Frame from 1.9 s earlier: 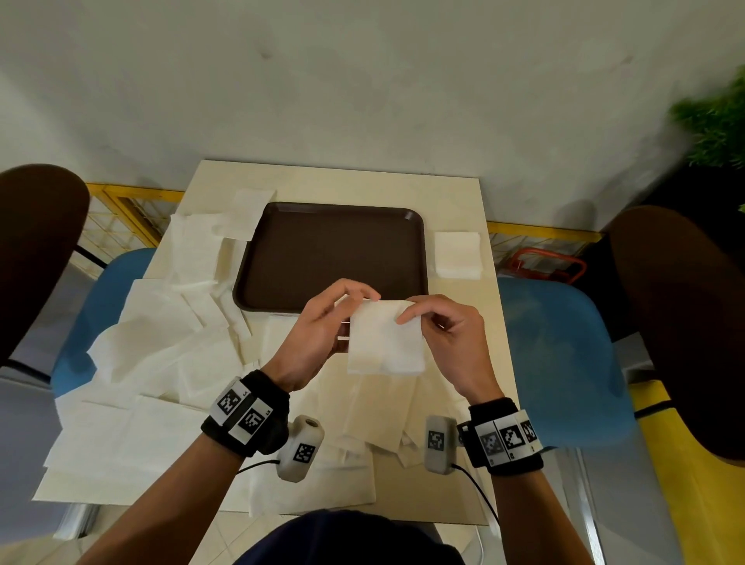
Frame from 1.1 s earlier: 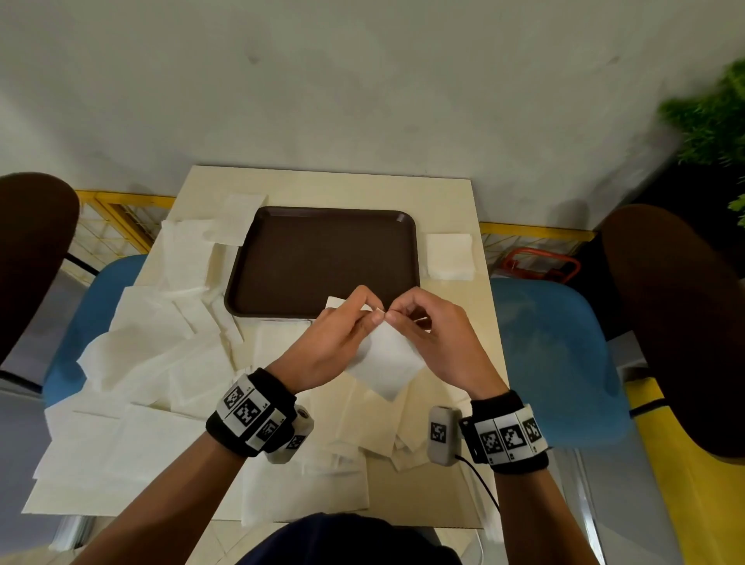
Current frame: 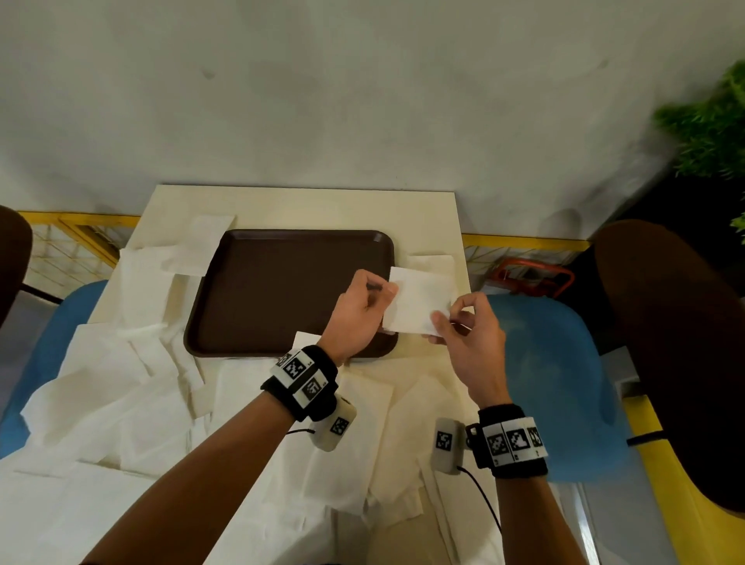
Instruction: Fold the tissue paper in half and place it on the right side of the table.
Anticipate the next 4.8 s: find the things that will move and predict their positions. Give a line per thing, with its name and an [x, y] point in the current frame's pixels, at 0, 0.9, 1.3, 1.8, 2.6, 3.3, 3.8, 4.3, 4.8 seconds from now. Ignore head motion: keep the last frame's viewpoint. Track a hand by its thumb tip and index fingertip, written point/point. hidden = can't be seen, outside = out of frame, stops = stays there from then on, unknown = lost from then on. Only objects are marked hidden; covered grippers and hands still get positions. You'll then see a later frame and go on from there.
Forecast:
white tissue paper: [417, 302] [431, 276] [431, 276] [426, 283] stops
white tissue paper: [348, 448] [348, 448] [348, 448] [348, 448] [351, 421] [352, 406] [346, 397] [351, 381] [356, 374]
left hand: [390, 286]/[383, 290] [402, 280]/[414, 272] [412, 284]/[412, 268] [336, 382]/[336, 379] [339, 419]/[323, 396] [296, 408]/[321, 378] [303, 390]/[313, 395] [301, 387]/[326, 381] [306, 380]/[331, 372]
right hand: [437, 315]/[455, 315] [452, 283]/[448, 273] [451, 287]/[453, 271] [394, 380]/[396, 377] [363, 420]/[367, 413] [370, 398]/[360, 394] [347, 397]/[347, 388] [319, 405]/[350, 374] [319, 406]/[359, 365]

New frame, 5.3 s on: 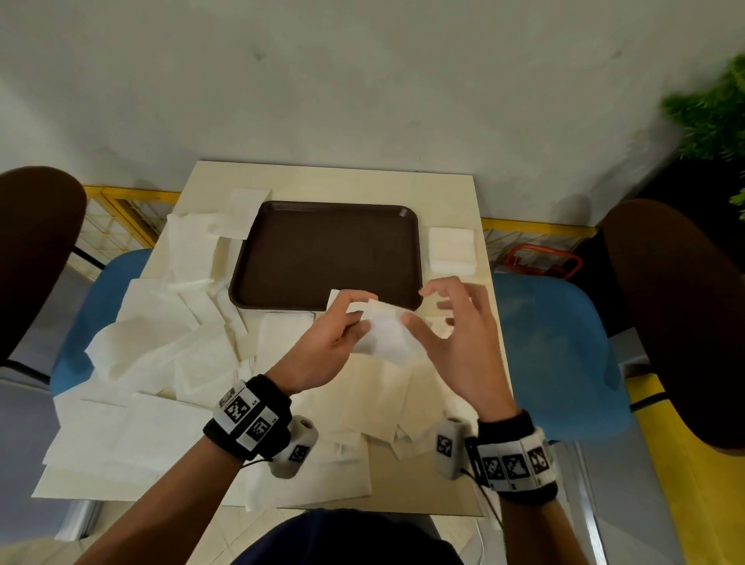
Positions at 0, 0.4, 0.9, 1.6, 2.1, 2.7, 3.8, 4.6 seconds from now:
white tissue paper: [388, 331] [385, 373] [378, 350] [375, 343] [365, 336] [364, 321] [399, 280] [456, 240]
left hand: [365, 321]/[374, 302] [381, 343]/[384, 326] [365, 319]/[372, 301] [356, 307]/[373, 299] [342, 299]/[361, 291] [352, 307]/[352, 282] [392, 239]/[388, 249] [443, 234]/[437, 232]
right hand: [403, 317]/[422, 292] [386, 360]/[385, 345] [395, 327]/[407, 322] [397, 309]/[401, 313] [390, 306]/[400, 297] [391, 295]/[391, 303] [458, 274]/[460, 286] [472, 240]/[477, 239]

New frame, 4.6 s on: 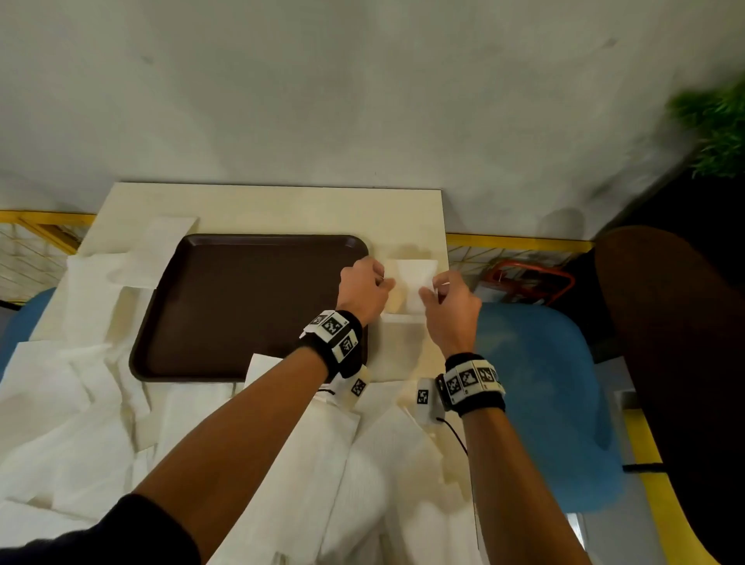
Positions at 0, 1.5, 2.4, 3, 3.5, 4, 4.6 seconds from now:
white tissue paper: [448, 513] [445, 497] [375, 442] [356, 418] [351, 372] [350, 401] [347, 388]
left hand: [391, 280]/[384, 276] [350, 509]/[345, 503] [319, 471]/[317, 470] [323, 513]/[313, 460] [261, 485]/[249, 436] [316, 536]/[312, 465] [283, 491]/[313, 460]
right hand: [426, 287]/[433, 286] [425, 527]/[454, 501] [392, 484]/[400, 483] [353, 490]/[373, 501] [332, 524]/[365, 473] [320, 531]/[329, 499] [339, 507]/[362, 477]

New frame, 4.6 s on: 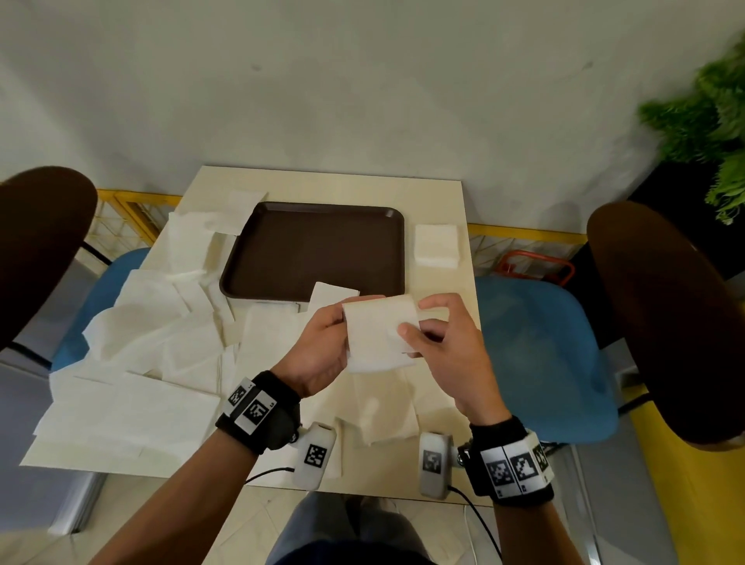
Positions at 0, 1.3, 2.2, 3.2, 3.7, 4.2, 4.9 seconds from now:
white tissue paper: [381, 332] [377, 318] [365, 336] [386, 260] [437, 258] [443, 265] [440, 253]
left hand: [361, 327]/[382, 308] [379, 313]/[372, 299] [379, 307]/[374, 297] [376, 259]/[384, 256] [419, 276]/[415, 276] [416, 280]/[415, 274] [377, 333]/[372, 320]
right hand: [404, 323]/[419, 308] [396, 323]/[411, 331] [381, 312]/[390, 313] [413, 285]/[419, 300] [451, 284]/[452, 288] [456, 283]/[463, 287] [402, 336]/[414, 336]

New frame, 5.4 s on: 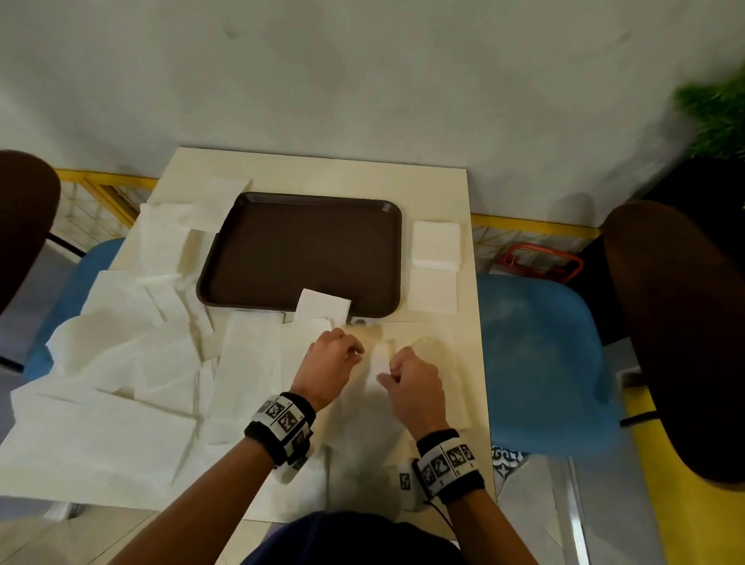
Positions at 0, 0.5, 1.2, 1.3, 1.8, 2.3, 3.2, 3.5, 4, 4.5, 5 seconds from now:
white tissue paper: [365, 402] [387, 323] [395, 324] [394, 326] [397, 314] [405, 317] [419, 316] [422, 311] [420, 331] [414, 337] [427, 329]
left hand: [358, 354]/[360, 349] [375, 319]/[369, 298] [359, 321]/[367, 261] [372, 322]/[378, 259] [375, 306]/[399, 297] [386, 312]/[409, 304] [390, 295]/[415, 299] [419, 295]/[425, 298] [412, 302]/[413, 305] [410, 301]/[410, 307] [405, 294]/[414, 305]
right hand: [380, 371]/[392, 370] [411, 315]/[417, 320] [414, 307]/[410, 315] [414, 305]/[408, 309] [415, 304]/[423, 312] [425, 296]/[432, 318] [435, 306]/[450, 324] [435, 305]/[453, 319] [424, 318]/[434, 307] [437, 311]/[439, 322] [462, 306]/[466, 308]

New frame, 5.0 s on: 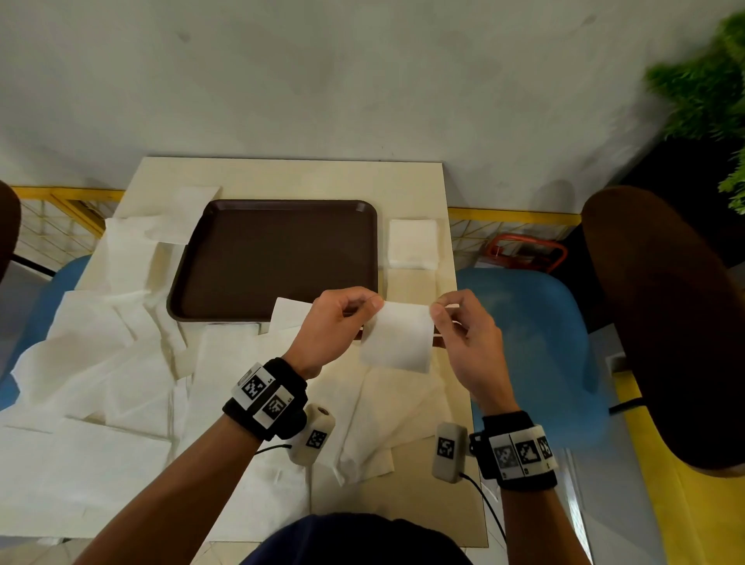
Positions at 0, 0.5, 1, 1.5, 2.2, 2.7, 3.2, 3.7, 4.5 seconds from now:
white tissue paper: [397, 335] [408, 297] [415, 290] [413, 291] [413, 291] [413, 291] [413, 291] hidden hidden
white tissue paper: [387, 409] [387, 409] [387, 409] [387, 409] [392, 407] [389, 389] [375, 328] [377, 309] [371, 309]
left hand: [375, 300]/[385, 310] [396, 292]/[381, 283] [391, 291]/[394, 278] [390, 314]/[389, 310] [399, 357]/[394, 354] [375, 331]/[369, 335] [323, 281]/[344, 273] [353, 310]/[355, 305] [337, 306]/[364, 310]
right hand: [435, 309]/[439, 310] [433, 308]/[442, 306] [443, 287]/[433, 283] [422, 312]/[419, 315] [413, 355]/[415, 357] [435, 332]/[420, 345] [403, 339]/[401, 342] [400, 300]/[403, 295] [372, 307]/[392, 292]

